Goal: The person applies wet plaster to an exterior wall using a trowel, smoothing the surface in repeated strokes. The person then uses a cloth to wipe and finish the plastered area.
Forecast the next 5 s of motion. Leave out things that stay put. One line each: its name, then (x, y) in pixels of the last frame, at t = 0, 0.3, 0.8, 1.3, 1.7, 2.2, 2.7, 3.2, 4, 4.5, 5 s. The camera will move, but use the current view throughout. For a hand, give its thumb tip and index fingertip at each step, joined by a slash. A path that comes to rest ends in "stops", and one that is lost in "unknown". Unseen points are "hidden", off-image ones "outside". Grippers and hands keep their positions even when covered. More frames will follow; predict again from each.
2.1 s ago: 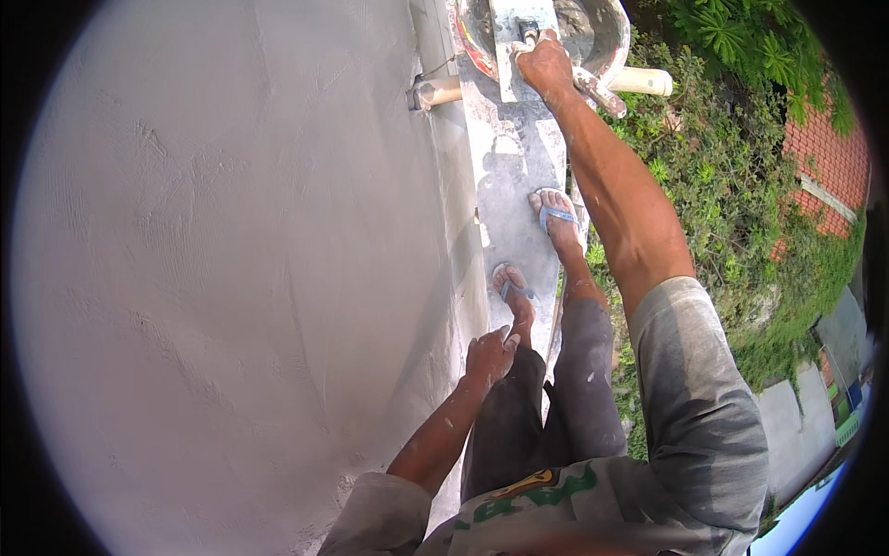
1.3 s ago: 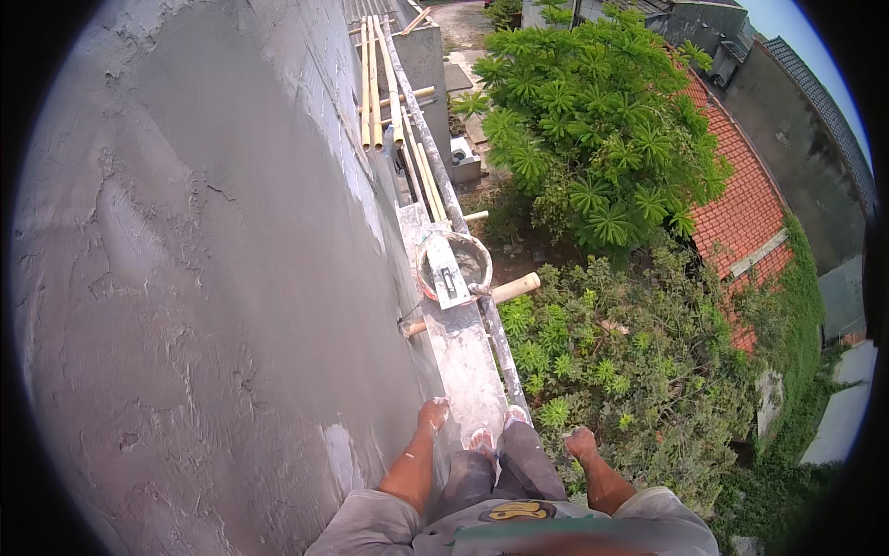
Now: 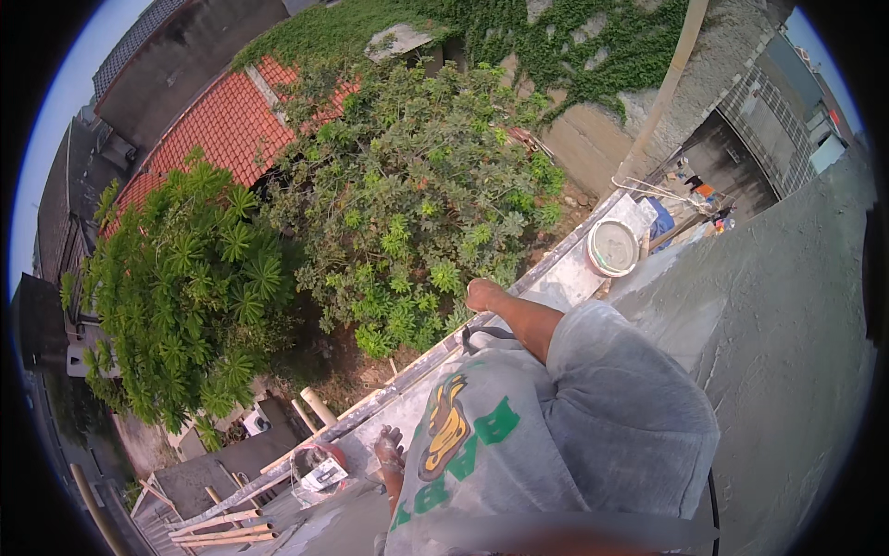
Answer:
left hand: (384, 427)/(391, 425) (362, 422)/(370, 426) (358, 374)/(369, 381) (423, 319)/(429, 328) (481, 254)/(482, 263) (465, 266)/(467, 279) (526, 45)/(515, 54) unknown
right hand: (471, 301)/(475, 301) (499, 320)/(501, 321) (537, 322)/(537, 330) (587, 290)/(584, 294) (632, 263)/(633, 265) (645, 237)/(646, 240) (684, 45)/(697, 52) (674, 3)/(691, 5) stops

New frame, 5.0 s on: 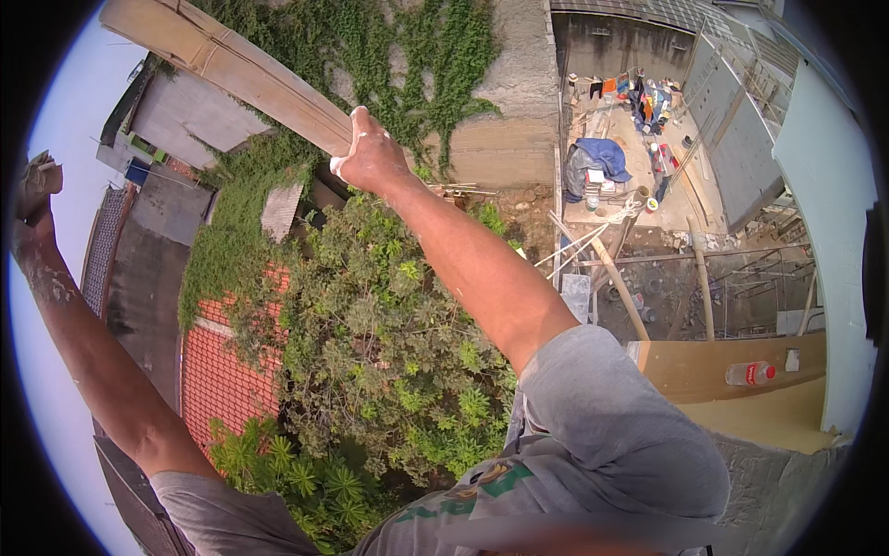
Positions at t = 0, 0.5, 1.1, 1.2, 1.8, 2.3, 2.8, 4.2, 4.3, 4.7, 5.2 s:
crumpled tan paper cloth: (162, 307) (349, 494) outside outside outside outside outside outside outside outside outside
right hand: (337, 165)/(356, 122) (345, 143)/(369, 104) (373, 554)/(364, 535) outside/(367, 553) outside outside outside outside outside outside outside

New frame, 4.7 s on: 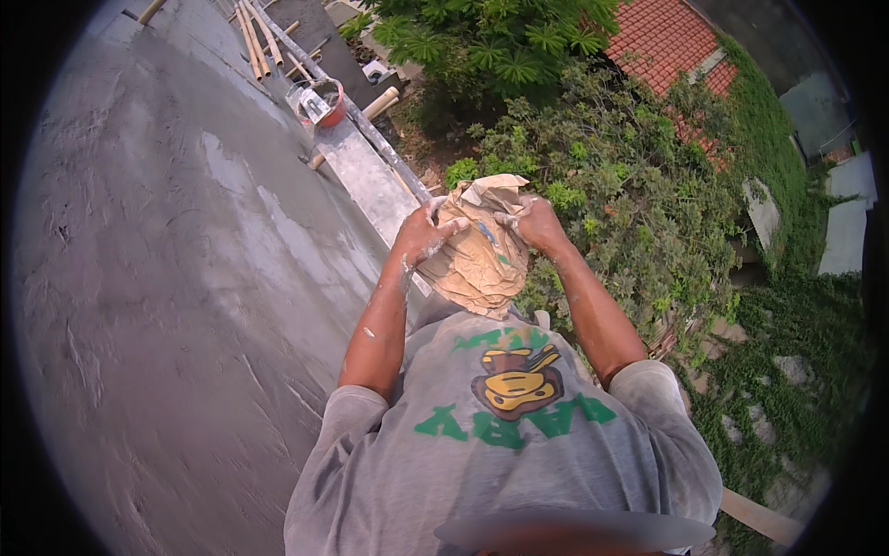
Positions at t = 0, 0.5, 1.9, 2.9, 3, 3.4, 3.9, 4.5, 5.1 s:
crumpled tan paper cloth: (482, 246) (461, 232) (500, 226) (435, 209) (429, 211) (426, 204) (436, 191) (420, 178) (369, 150)
left hand: (462, 222)/(441, 201) (444, 207)/(433, 204) (492, 257)/(481, 213) (393, 183)/(411, 180) (390, 187)/(406, 183) (364, 188)/(401, 184) (415, 185)/(432, 179) (397, 175)/(415, 170) (341, 133)/(364, 141)
right hand: (499, 215)/(503, 203) (473, 200)/(476, 186) (508, 210)/(507, 207) (450, 230)/(466, 174) (447, 233)/(454, 185) (438, 212)/(449, 184) (457, 173)/(446, 168) (436, 169)/(431, 169) (371, 136)/(375, 131)

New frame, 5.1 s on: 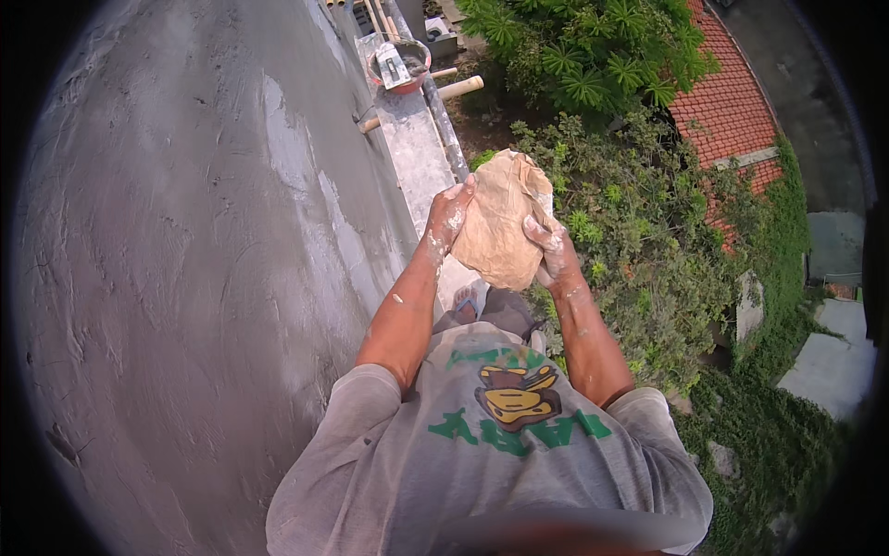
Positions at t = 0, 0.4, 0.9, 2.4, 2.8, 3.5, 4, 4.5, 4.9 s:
crumpled tan paper cloth: (503, 220) (473, 223) (439, 161) (344, 171) (339, 134) (359, 171) (343, 157) (318, 136) (326, 131)
left hand: (471, 174)/(486, 188) (449, 175)/(460, 193) (407, 124)/(427, 143) (427, 256)/(413, 269) (428, 256)/(414, 259) (426, 255)/(411, 255) (418, 247)/(405, 253) (416, 238)/(403, 244) (415, 240)/(402, 246)
right hand: (526, 222)/(520, 201) (485, 229)/(477, 209) (443, 159)/(438, 155) (338, 187)/(346, 170) (335, 135)/(339, 142) (351, 176)/(351, 173) (332, 163)/(335, 154) (309, 147)/(315, 132) (320, 134)/(319, 128)

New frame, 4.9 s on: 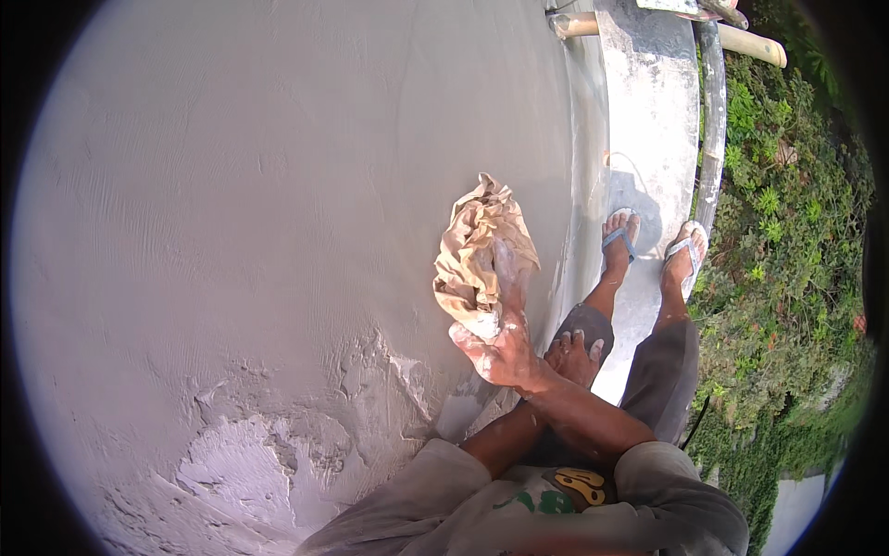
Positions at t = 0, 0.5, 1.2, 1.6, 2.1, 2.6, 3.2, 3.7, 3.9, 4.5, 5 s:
crumpled tan paper cloth: (481, 253) (421, 220) (485, 80) (477, 40) (537, 107) (553, 184) (556, 228) (555, 216) (562, 172) (561, 200) (553, 228)
left hand: (590, 343)/(571, 330) (599, 354)/(579, 338) (596, 352)/(580, 336) (587, 360)/(573, 346) (583, 366)/(569, 348) (586, 371)/(572, 356) (587, 368)/(565, 352) (562, 348)/(546, 332) (565, 351)/(546, 337) (577, 357)/(565, 342) (574, 362)/(562, 352)
right hand: (459, 279)/(460, 222) (406, 311)/(408, 243) (456, 98)/(463, 90) (449, 57)/(464, 66) (522, 102)/(520, 112) (541, 185)/(543, 178) (543, 233)/(543, 221) (548, 223)/(550, 205) (556, 175)/(554, 169) (549, 193)/(553, 186) (538, 228)/(544, 221)

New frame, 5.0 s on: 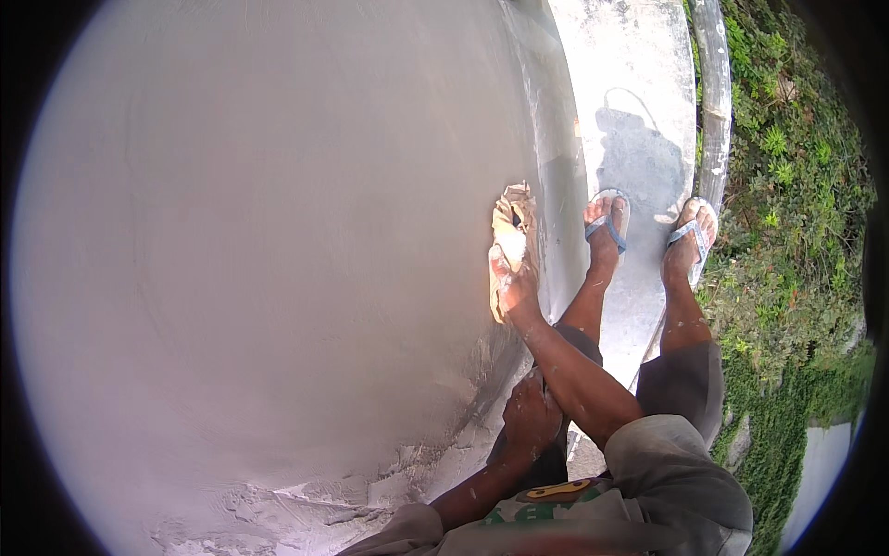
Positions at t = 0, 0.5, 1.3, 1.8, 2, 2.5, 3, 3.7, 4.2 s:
crumpled tan paper cloth: (511, 239) (541, 201) (550, 173) (543, 168) (533, 88) (530, 75) (540, 100) (492, 49) (513, 115)
left hand: (552, 392)/(539, 378) (536, 385)/(526, 365) (543, 345)/(531, 331) (544, 341)/(530, 328) (535, 337)/(523, 326) (553, 302)/(533, 286) (566, 263)/(542, 254) (569, 270)/(550, 263) (552, 319)/(534, 304)
right hand: (489, 245)/(501, 230) (530, 196)/(530, 191) (538, 163)/(536, 173) (530, 160)/(533, 155) (526, 99)/(522, 101) (521, 74)/(518, 82) (528, 90)/(525, 97) (484, 74)/(487, 53) (503, 141)/(501, 124)

